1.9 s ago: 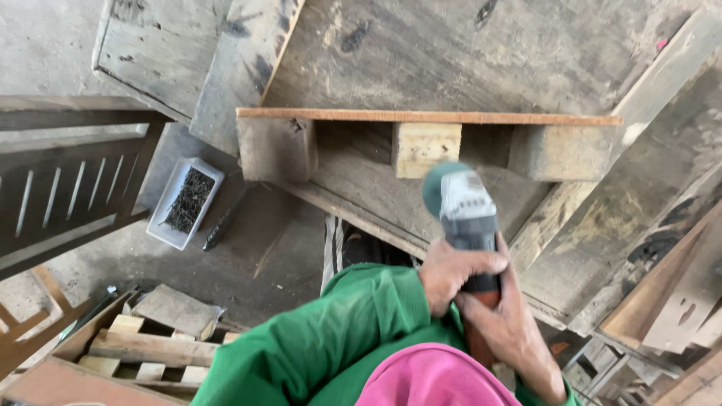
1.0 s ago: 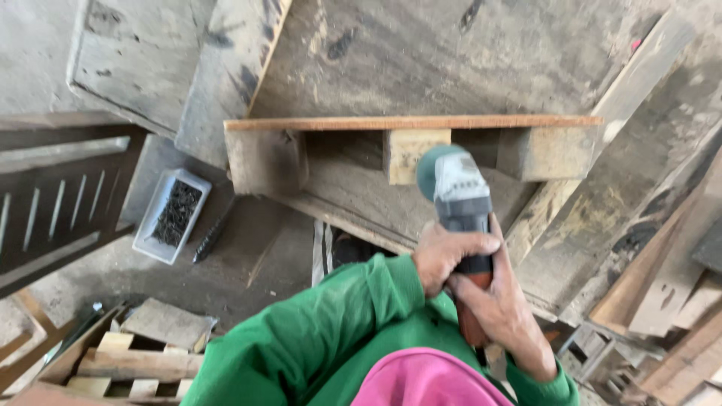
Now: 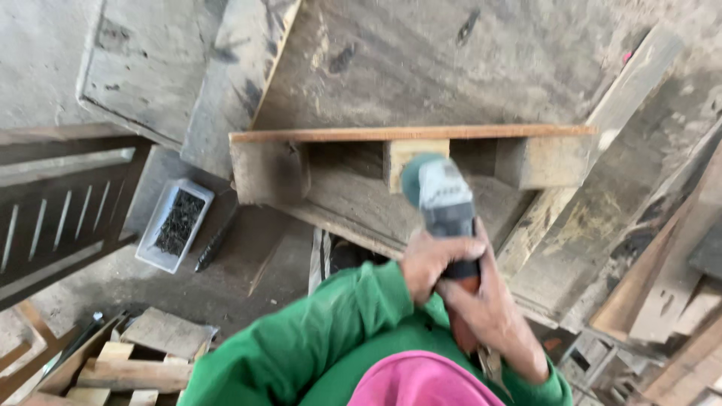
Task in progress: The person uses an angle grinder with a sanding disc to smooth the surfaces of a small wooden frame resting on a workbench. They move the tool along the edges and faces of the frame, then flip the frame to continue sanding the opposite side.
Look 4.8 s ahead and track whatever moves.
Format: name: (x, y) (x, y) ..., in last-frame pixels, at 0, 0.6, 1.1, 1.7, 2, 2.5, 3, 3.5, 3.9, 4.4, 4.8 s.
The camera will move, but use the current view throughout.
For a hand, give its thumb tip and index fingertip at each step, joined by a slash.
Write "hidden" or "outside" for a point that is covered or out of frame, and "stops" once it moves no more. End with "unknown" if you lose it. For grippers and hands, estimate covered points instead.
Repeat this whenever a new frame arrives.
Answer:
angle grinder with green sanding disc: (451, 226) (438, 222) (456, 242) (448, 234) (436, 238) (462, 232) (308, 240) (274, 234) (260, 227) (247, 199) (248, 214)
left hand: (476, 246)/(475, 234) (461, 254)/(462, 242) (482, 257)/(481, 245) (475, 253)/(474, 242) (463, 257)/(463, 245) (478, 262)/(476, 254) (323, 266)/(332, 251) (288, 246)/(299, 234) (266, 233)/(278, 218) (257, 223)/(271, 213) (257, 228)/(271, 212)
right hand: (443, 283)/(479, 220) (435, 293)/(467, 226) (454, 300)/(479, 229) (453, 300)/(473, 227) (435, 298)/(460, 231) (435, 285)/(478, 238) (313, 306)/(342, 235) (275, 288)/(298, 214) (270, 281)/(295, 206) (256, 269)/(284, 195) (263, 275)/(282, 200)

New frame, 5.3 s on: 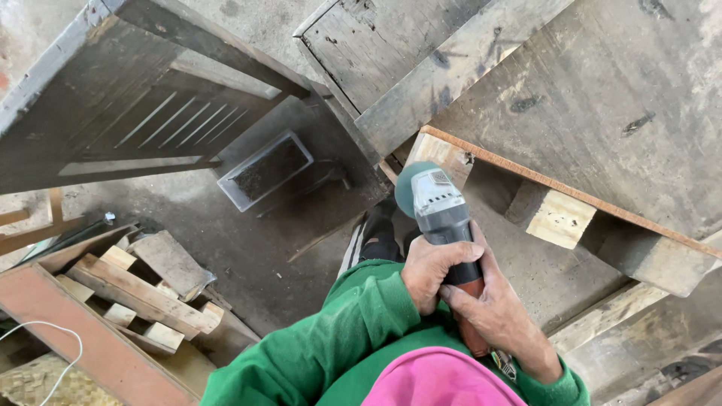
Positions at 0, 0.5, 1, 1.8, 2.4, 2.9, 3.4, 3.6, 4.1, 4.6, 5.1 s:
angle grinder with green sanding disc: (448, 229) (460, 202) (452, 224) (486, 235) (501, 237) (500, 241) (474, 267) (458, 264) (453, 265) (475, 267) (492, 267)
left hand: (472, 239)/(473, 226) (484, 232)/(484, 220) (475, 239)/(478, 229) (514, 256)/(512, 241) (530, 251)/(531, 240) (526, 272)/(524, 255) (500, 292)/(499, 274) (483, 287)/(481, 267) (478, 286)/(475, 261) (501, 289)/(497, 266) (522, 293)/(517, 273)
right hand: (444, 282)/(473, 211) (451, 273)/(486, 209) (435, 272)/(478, 214) (476, 293)/(510, 227) (495, 290)/(523, 223) (494, 305)/(520, 238) (475, 325)/(499, 256) (460, 323)/(483, 250) (456, 319)/(479, 250) (477, 319)/(500, 251) (493, 321)/(516, 254)

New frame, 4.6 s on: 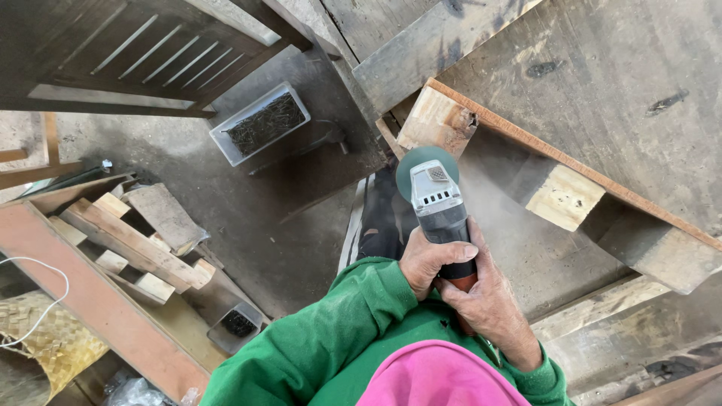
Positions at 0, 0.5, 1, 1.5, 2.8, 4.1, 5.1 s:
angle grinder with green sanding disc: (447, 228) (465, 231) (470, 227) (460, 197) (465, 226) (445, 213) (450, 207)
left hand: (468, 249)/(469, 229) (488, 256)/(488, 237) (490, 250)/(491, 237) (479, 219)/(482, 208) (485, 247)/(489, 236) (465, 231)/(468, 218) (468, 221)/(473, 209)
right hand: (441, 281)/(475, 216) (457, 285)/(492, 222) (450, 281)/(492, 220) (441, 258)/(483, 200) (446, 282)/(491, 226) (435, 273)/(469, 209) (440, 265)/(479, 204)

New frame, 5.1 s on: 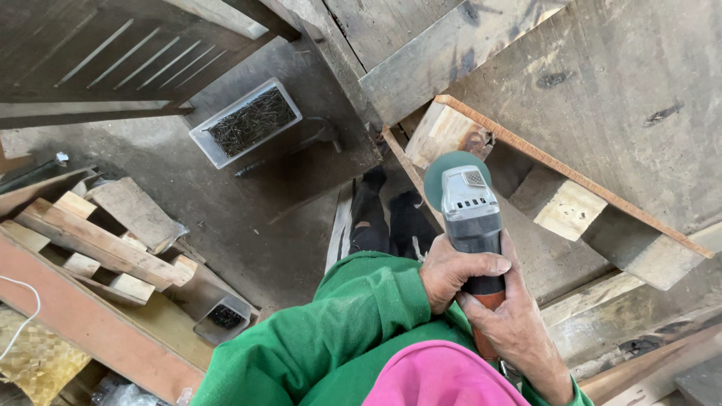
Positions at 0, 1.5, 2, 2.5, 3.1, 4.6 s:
angle grinder with green sanding disc: (475, 238) (480, 223) (480, 246) (465, 243) (452, 211) (529, 135)
left hand: (500, 262)/(501, 244) (497, 249)/(500, 228) (505, 275)/(505, 252) (489, 274)/(489, 259) (478, 238)/(480, 224) (566, 152)/(557, 135)
right hand: (462, 296)/(501, 231) (460, 282)/(500, 221) (464, 304)/(511, 244) (450, 308)/(494, 243) (437, 281)/(478, 211) (537, 202)/(558, 113)

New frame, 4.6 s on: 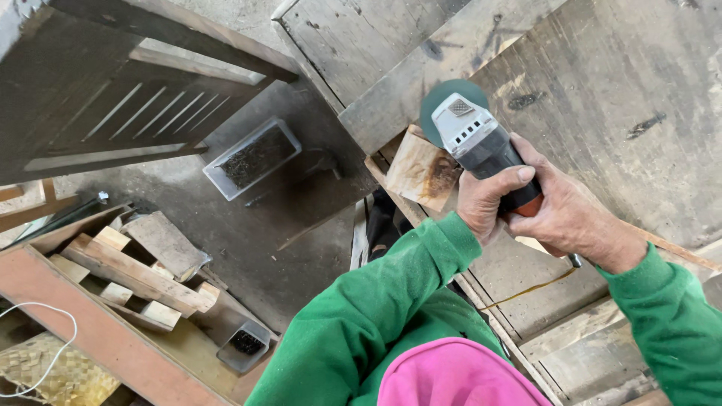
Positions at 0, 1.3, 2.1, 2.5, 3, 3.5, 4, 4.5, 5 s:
angle grinder with green sanding disc: (492, 158) (534, 266) (626, 311) (673, 327) (706, 335) (637, 313) (494, 240) (485, 201) (467, 168)
left hand: (525, 173)/(519, 156) (561, 296)/(558, 280) (650, 342)/(641, 327) (695, 359)/(686, 347) outside/(712, 351) (656, 344)/(649, 332) (520, 266)/(520, 253) (509, 225)/(510, 209) (498, 189)/(495, 173)
right hand: (510, 221)/(519, 134) (518, 328)/(562, 269) (604, 362)/(651, 314) (645, 374)/(692, 335) (673, 374)/outside (603, 355)/(666, 318) (480, 299)/(524, 239) (478, 264)/(515, 194) (480, 237)/(497, 158)

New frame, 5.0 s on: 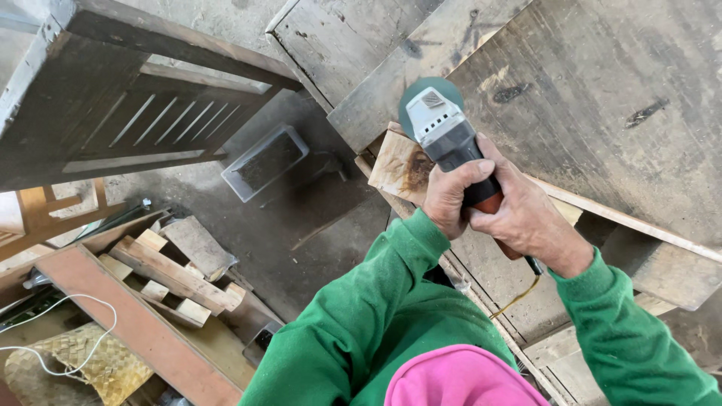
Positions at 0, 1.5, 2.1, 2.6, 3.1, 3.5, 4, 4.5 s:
angle grinder with green sanding disc: (457, 151) (568, 312) (568, 330) (531, 322) (550, 325) (575, 334) (577, 294) (648, 368)
left hand: (486, 168)/(487, 155) (596, 355)/(592, 339) (596, 363)/(591, 342) (560, 359)/(559, 334) (575, 364)/(574, 344) (606, 372)/(600, 351) (606, 328)/(598, 313) (677, 405)/(672, 386)
right hand: (474, 219)/(487, 140) (549, 382)/(589, 322) (551, 387)/(597, 325) (516, 383)/(556, 317) (530, 385)/(578, 326) (550, 388)/(597, 332) (562, 360)/(602, 300) outside/(662, 372)

